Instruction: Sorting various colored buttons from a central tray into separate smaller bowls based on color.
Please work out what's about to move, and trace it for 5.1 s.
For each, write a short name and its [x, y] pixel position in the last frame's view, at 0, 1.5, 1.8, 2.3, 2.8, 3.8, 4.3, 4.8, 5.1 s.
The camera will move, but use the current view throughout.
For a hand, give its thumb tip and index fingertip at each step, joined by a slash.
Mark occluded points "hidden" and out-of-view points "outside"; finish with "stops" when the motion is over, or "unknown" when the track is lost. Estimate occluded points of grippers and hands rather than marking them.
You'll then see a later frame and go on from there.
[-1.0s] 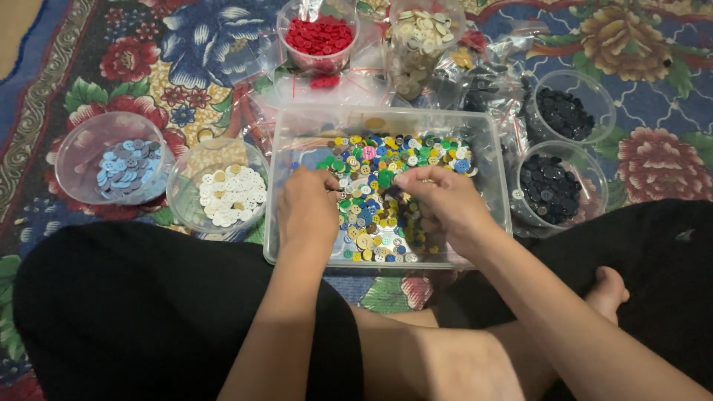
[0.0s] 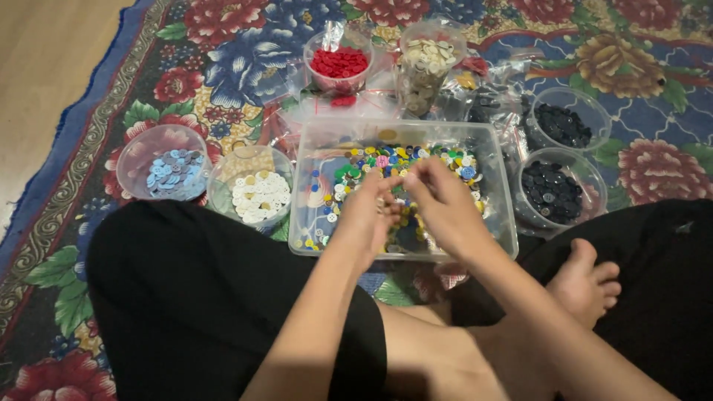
handful of small brownish buttons: [405, 178] hidden hidden hidden [424, 186] [467, 197] [464, 196] [465, 187] [465, 182]
left hand: [376, 170]/[402, 180] [449, 202]/[452, 202] [453, 181]/[452, 183] [399, 181]/[398, 183] [411, 194]/[418, 184] [418, 213]/[415, 212] [400, 177]/[406, 196] [413, 165]/[427, 168] [431, 172]/[437, 168]
right hand: [409, 177]/[407, 181] [454, 247]/[448, 247] [480, 221]/[473, 203] [465, 206]/[462, 211] [427, 190]/[423, 188] [463, 204]/[467, 189] [463, 204]/[464, 203] [472, 215]/[472, 228] [477, 220]/[482, 213]

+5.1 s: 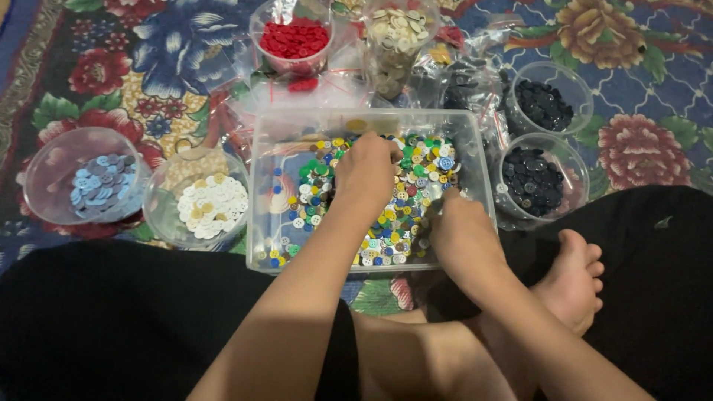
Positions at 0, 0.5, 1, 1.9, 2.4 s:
left hand: [392, 165]/[398, 159] [391, 157]/[389, 162] [371, 156]/[375, 158] [349, 202]/[355, 209] [353, 212]/[351, 216]
right hand: [444, 217]/[449, 207] [424, 168]/[419, 156] [442, 162]/[432, 183] [432, 164]/[428, 166] [417, 185]/[421, 172]

